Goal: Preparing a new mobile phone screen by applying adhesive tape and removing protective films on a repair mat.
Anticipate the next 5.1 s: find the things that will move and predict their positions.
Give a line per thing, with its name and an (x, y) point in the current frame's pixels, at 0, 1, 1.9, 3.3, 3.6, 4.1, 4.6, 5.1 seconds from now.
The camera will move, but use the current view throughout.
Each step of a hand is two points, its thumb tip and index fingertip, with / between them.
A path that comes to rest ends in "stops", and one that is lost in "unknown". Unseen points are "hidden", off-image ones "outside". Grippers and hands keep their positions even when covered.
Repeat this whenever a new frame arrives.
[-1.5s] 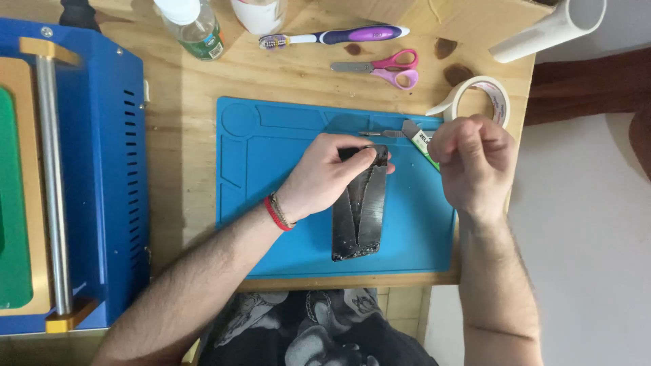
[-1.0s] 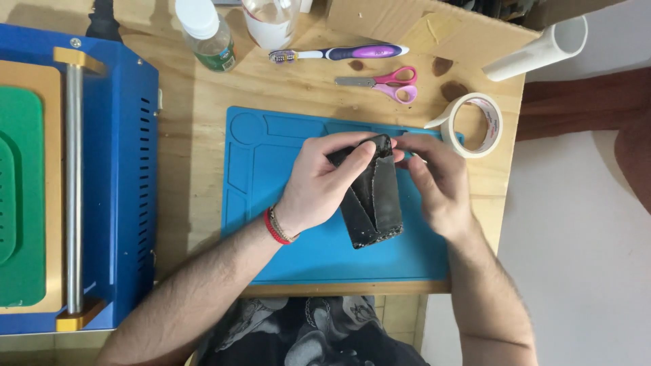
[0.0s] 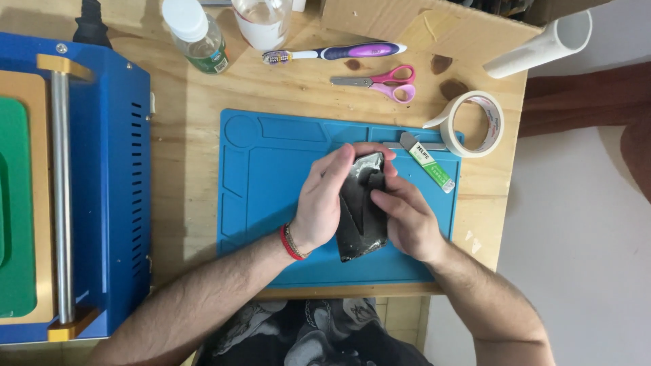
cracked black phone screen: (362, 207) (371, 200) (374, 200) (373, 202) (374, 203) (371, 202) (373, 202) (366, 201)
left hand: (347, 146)/(389, 148) (379, 163)/(389, 172) (383, 169)/(395, 174) (381, 165)/(386, 180) (378, 169)/(382, 184) (376, 169)/(377, 187) (385, 165)/(377, 191) (383, 160)/(374, 186)
right hand: (376, 193)/(364, 193) (393, 169)/(382, 196) (402, 174)/(380, 190) (409, 170)/(386, 189) (413, 168)/(386, 188) (407, 186)/(394, 197) (409, 168)/(381, 187) (402, 175)/(391, 198)

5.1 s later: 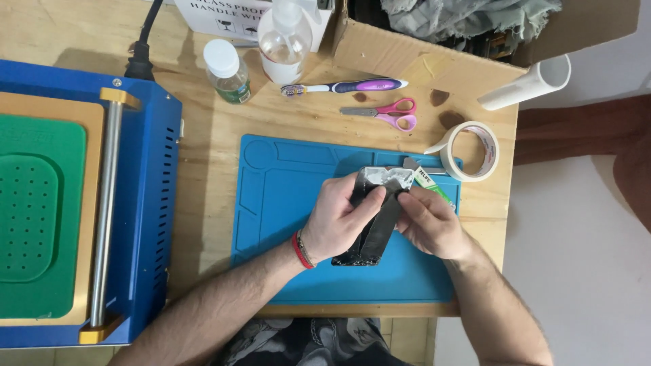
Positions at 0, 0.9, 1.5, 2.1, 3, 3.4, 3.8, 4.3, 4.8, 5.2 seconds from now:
cracked black phone screen: (372, 218) (379, 214) (376, 214) (379, 213) (360, 190) (358, 188) (361, 189) (365, 182) stops
left hand: (388, 178)/(380, 202) (387, 189)/(398, 195) (387, 179)/(396, 189) (373, 168)/(405, 151) (302, 165)/(375, 132) (329, 151)/(374, 147) (321, 142)/(377, 151) (357, 155)/(356, 153) (360, 155)/(351, 167) (358, 151)/(352, 157)
right hand: (405, 194)/(395, 216) (413, 186)/(381, 204) (407, 205)/(383, 201) (389, 204)/(384, 194) (351, 229)/(382, 172) (350, 224)/(385, 170) (350, 228)/(389, 176) (358, 216)/(403, 167) (358, 214)/(402, 167) (361, 208)/(402, 161)

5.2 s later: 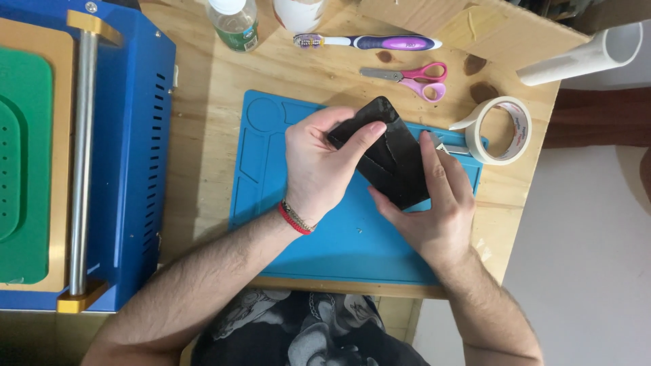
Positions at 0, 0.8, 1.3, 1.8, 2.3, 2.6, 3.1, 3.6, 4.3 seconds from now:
cracked black phone screen: (381, 154) (380, 146) (377, 124) (372, 128) (384, 136) (396, 180) (403, 205) (399, 204) (396, 200)
left hand: (380, 122)/(373, 129) (378, 123)/(366, 120) (342, 95)/(334, 94) (349, 96)/(339, 86) (354, 104)/(348, 95) (393, 152)/(390, 153) (409, 180)/(411, 178) (408, 174)/(406, 178) (402, 168)/(402, 166)
right hand: (374, 185)/(428, 138) (377, 176)/(435, 136) (392, 173)/(454, 130) (387, 179)/(437, 136) (391, 186)/(457, 125) (371, 205)/(413, 150) (422, 183)/(429, 184) (418, 181)/(424, 186) (414, 186)/(415, 183)

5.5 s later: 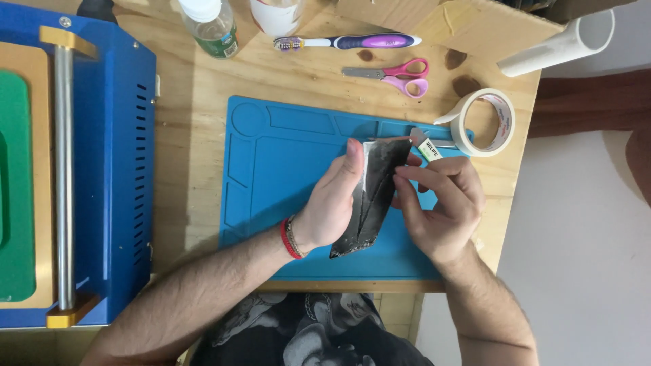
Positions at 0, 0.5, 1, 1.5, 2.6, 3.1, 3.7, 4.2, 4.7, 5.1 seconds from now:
cracked black phone screen: (372, 197) (370, 196) (375, 205) (379, 206) (375, 208) (378, 228) (373, 197) (378, 196) (380, 192) (385, 196)
left hand: (385, 165)/(412, 148) (386, 180)/(413, 170) (392, 193)/(411, 177) (386, 182)/(402, 189) (387, 184)/(393, 200) (393, 207)/(415, 214) (390, 173)/(407, 176) (392, 169)/(410, 176) (393, 171)/(416, 159) (388, 176)/(411, 163)
right hand: (395, 172)/(399, 167) (404, 165)/(406, 167) (409, 167)/(408, 174) (425, 176)/(414, 176) (443, 164)/(422, 170) (499, 143)/(484, 143) (399, 164)/(407, 161) (402, 160)/(411, 165) (410, 157)/(412, 164) (419, 168)/(425, 170)

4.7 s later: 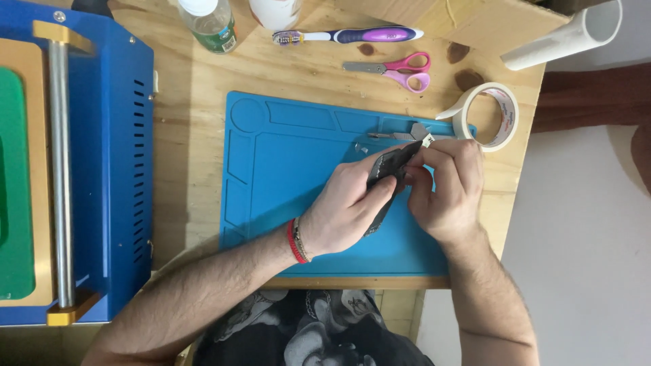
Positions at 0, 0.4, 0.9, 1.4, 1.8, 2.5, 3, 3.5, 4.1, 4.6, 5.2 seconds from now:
left hand: (396, 167)/(419, 155) (390, 172)/(414, 159) (392, 159)/(432, 164) (386, 167)/(419, 183) (403, 164)/(417, 196) (396, 159)/(409, 188) (390, 160)/(404, 186) (386, 156)/(402, 183) (384, 155)/(400, 175) (391, 160)/(405, 184) (393, 161)/(407, 179)
right hand: (413, 153)/(415, 161) (422, 164)/(428, 167) (416, 157)/(418, 167) (419, 153)/(423, 160) (434, 151)/(420, 167) (436, 152)/(450, 169) (399, 160)/(409, 140) (405, 154)/(404, 164) (423, 154)/(427, 165) (421, 174)/(428, 150) (403, 161)/(398, 170)

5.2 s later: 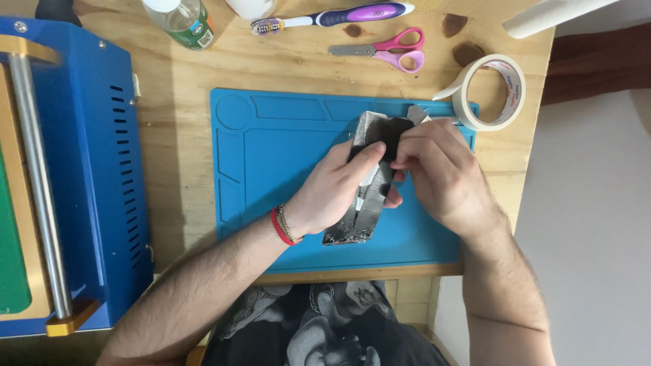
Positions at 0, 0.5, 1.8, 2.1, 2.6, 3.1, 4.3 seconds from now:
left hand: (386, 149)/(404, 167) (390, 157)/(413, 154) (391, 152)/(406, 162) (386, 147)/(402, 158) (380, 140)/(396, 152) (388, 148)/(403, 172) (378, 135)/(394, 157)
right hand: (399, 147)/(394, 158) (412, 140)/(413, 153) (418, 130)/(423, 139) (418, 130)/(423, 139) (445, 136)/(437, 136) (452, 150)/(444, 142) (410, 136)/(401, 150)

